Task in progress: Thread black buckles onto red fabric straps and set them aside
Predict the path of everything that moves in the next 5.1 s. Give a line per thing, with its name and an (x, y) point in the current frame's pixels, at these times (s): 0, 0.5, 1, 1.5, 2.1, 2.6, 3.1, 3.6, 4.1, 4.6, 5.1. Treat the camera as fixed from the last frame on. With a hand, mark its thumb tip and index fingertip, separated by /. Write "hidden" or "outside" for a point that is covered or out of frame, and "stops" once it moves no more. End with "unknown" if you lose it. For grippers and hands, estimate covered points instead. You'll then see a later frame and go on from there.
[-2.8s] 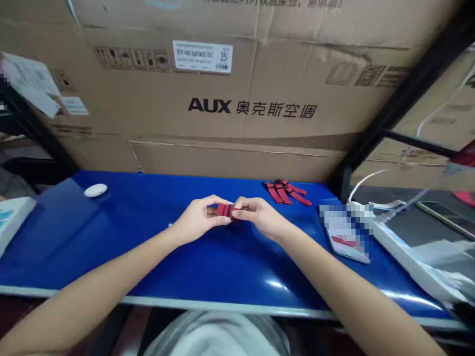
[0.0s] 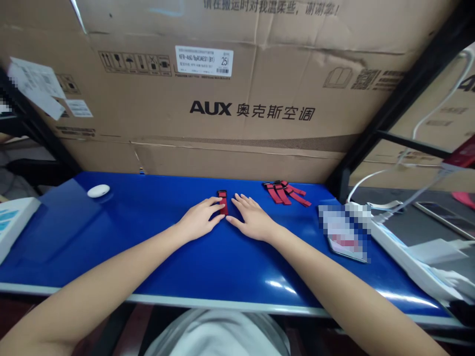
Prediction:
red fabric strap: (223, 205) (222, 204) (222, 204) (222, 204) (222, 204) (223, 204) (223, 216) (225, 219) (228, 220) (240, 197) (240, 226)
black plastic buckle pair: (222, 194) (221, 193) (221, 193) (221, 193) (221, 193) (221, 194) (235, 210) (232, 214) (227, 219) (230, 214) (217, 220)
left hand: (224, 215)/(228, 207) (221, 218)/(215, 200) unknown

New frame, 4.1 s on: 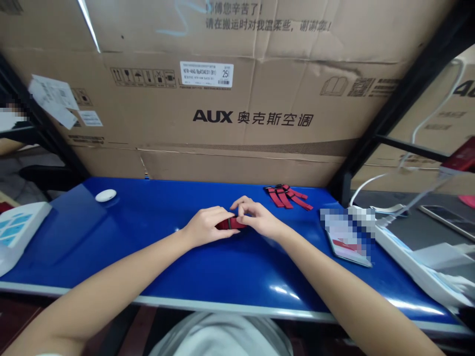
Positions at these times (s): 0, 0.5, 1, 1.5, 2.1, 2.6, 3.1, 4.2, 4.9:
red fabric strap: (231, 223) (243, 201) (244, 232) (195, 219) (191, 213) stops
red fabric strap: (275, 198) (275, 198) (275, 198) (270, 192) (249, 203) (224, 216) (228, 221) (222, 238) (200, 244)
red fabric strap: (284, 199) (284, 199) (284, 199) (284, 199) (284, 199) (284, 199) (284, 199) (284, 199) (271, 200)
black plastic buckle pair: (230, 222) (232, 218) (220, 223) (199, 216) (175, 208) stops
left hand: (236, 232)/(236, 221) (237, 228)/(237, 216) (226, 210)/(230, 221) (197, 198)/(191, 200) (220, 216)/(220, 204) (233, 223)/(232, 213) (234, 227)/(235, 216) (230, 212)/(226, 221) (193, 192)/(193, 195)
right hand: (232, 219)/(241, 224) (242, 206)/(243, 210) (244, 199)/(251, 201) (266, 203)/(269, 199) (262, 204)/(251, 196) (230, 222)/(232, 213) (234, 216)/(241, 220) (227, 208)/(230, 212) (254, 211)/(262, 206)

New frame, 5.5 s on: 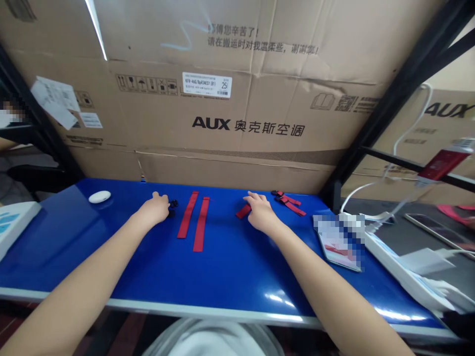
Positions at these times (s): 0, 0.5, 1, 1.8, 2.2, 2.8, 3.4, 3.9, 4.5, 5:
red fabric strap: (244, 211) (222, 219) (221, 223) (233, 217) (237, 196) (219, 232) (201, 225) stops
red fabric strap: (295, 209) (295, 209) (295, 209) (295, 209) (295, 209) (295, 209) (289, 206) (249, 221) (225, 227) (226, 227)
left hand: (168, 203)/(164, 204) (226, 225)/(221, 210) (228, 229)/(229, 221) (226, 229)/(226, 219) (229, 220)/(233, 218) (224, 213)/(220, 222) (189, 197)/(190, 196) (174, 194)/(172, 194) (200, 203)/(196, 201) (229, 233)/(232, 223)
right hand: (253, 214)/(244, 199) (231, 224)/(235, 217) (229, 222)/(233, 221) (242, 208)/(247, 214) (236, 203)/(237, 204) (218, 210)/(224, 212) (276, 207)/(277, 201) (253, 214)/(249, 210) (234, 227)/(239, 220) (234, 222)/(238, 220)

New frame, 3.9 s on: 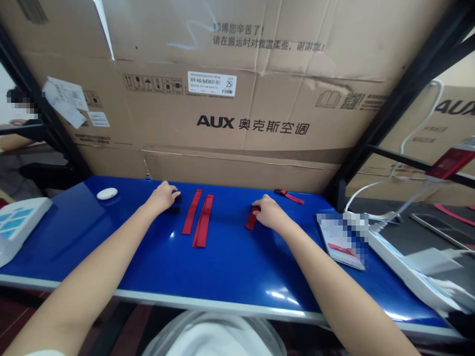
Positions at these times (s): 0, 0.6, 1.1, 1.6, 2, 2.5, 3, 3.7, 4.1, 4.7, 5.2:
red fabric strap: (252, 219) (229, 224) (230, 223) (231, 222) (238, 197) (247, 207) (210, 204) (196, 202) stops
red fabric strap: (293, 198) (293, 198) (293, 198) (293, 198) (293, 198) (293, 198) (293, 198) (285, 195) (279, 195) (265, 209) (230, 220)
left hand: (178, 192)/(177, 191) (204, 201)/(200, 198) (233, 230)/(236, 220) (233, 229)/(235, 220) (236, 223)/(238, 214) (222, 212)/(224, 225) (208, 197)/(204, 208) (200, 200)/(190, 209) (181, 188)/(171, 193) (167, 205)/(168, 200) (233, 229)/(231, 219)
right hand: (256, 212)/(252, 208) (238, 225)/(242, 217) (238, 220)/(242, 218) (238, 218)/(243, 219) (240, 204)/(241, 204) (247, 195)/(252, 198) (259, 206)/(259, 197) (283, 200)/(287, 199) (275, 204)/(279, 203) (275, 209)/(264, 200) (240, 225)/(236, 219)

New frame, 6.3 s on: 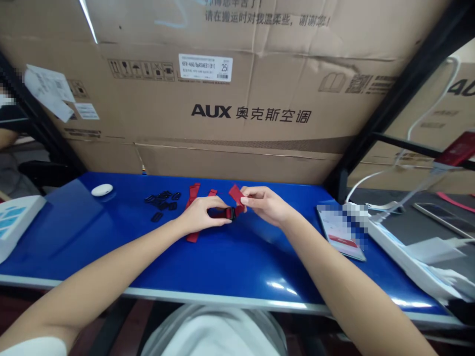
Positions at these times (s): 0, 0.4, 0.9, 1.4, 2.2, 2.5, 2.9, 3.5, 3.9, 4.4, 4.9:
red fabric strap: (236, 200) (248, 188) (244, 188) (246, 207) (236, 210) (232, 211) (220, 206) (238, 203) (231, 213) (222, 207) (229, 211)
black plastic buckle: hidden hidden hidden hidden (213, 204) (221, 207) (211, 211) (198, 217) (221, 208) (226, 206) (220, 204)
left hand: (231, 222)/(233, 210) (229, 215)/(231, 222) (218, 198)/(222, 208) (212, 204)/(212, 202) (218, 201)/(218, 195) (221, 205)/(225, 197) (225, 210)/(221, 201) (200, 224)/(199, 214) (224, 207)/(225, 200) (227, 210)/(224, 203) (225, 211)/(226, 205)
right hand: (240, 202)/(242, 205) (262, 172)/(266, 176) (249, 184)/(252, 185) (277, 212)/(266, 207) (232, 207)/(232, 210) (230, 207)/(231, 212) (224, 208)/(223, 202) (235, 198)/(239, 202) (231, 209)/(233, 212) (228, 204)/(225, 196) (231, 209)/(234, 210)

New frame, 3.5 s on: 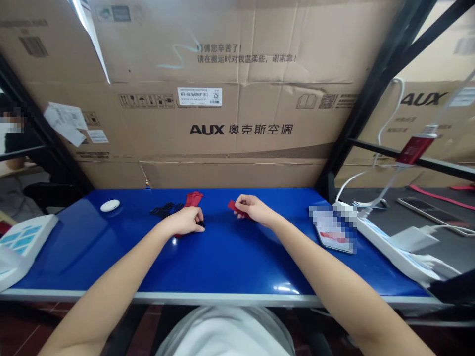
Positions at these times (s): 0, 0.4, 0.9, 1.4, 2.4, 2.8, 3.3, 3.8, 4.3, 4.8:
red fabric strap: (235, 208) (230, 216) (221, 211) (228, 215) (221, 208) (221, 211) (221, 209) (220, 211) (222, 215) (221, 208)
black plastic buckle: (201, 224) (221, 215) (226, 212) (220, 211) (211, 208) (212, 207) (213, 205) (216, 206) (220, 206) (224, 207)
left hand: (203, 231)/(202, 221) (224, 213)/(225, 207) (227, 216)/(224, 209) (225, 217)/(226, 212) (210, 210)/(210, 204) (213, 215)/(215, 209) (212, 202)/(206, 203) (225, 207)/(224, 205) (231, 215)/(228, 212) (226, 215)/(225, 202)
right hand: (233, 204)/(237, 208) (231, 215)/(233, 217) (227, 209)/(224, 203) (231, 214)/(233, 216) (238, 209)/(236, 205) (230, 211)/(229, 207) (235, 204)/(234, 204) (226, 211)/(229, 217) (227, 218)/(231, 224) (228, 208)/(229, 212)

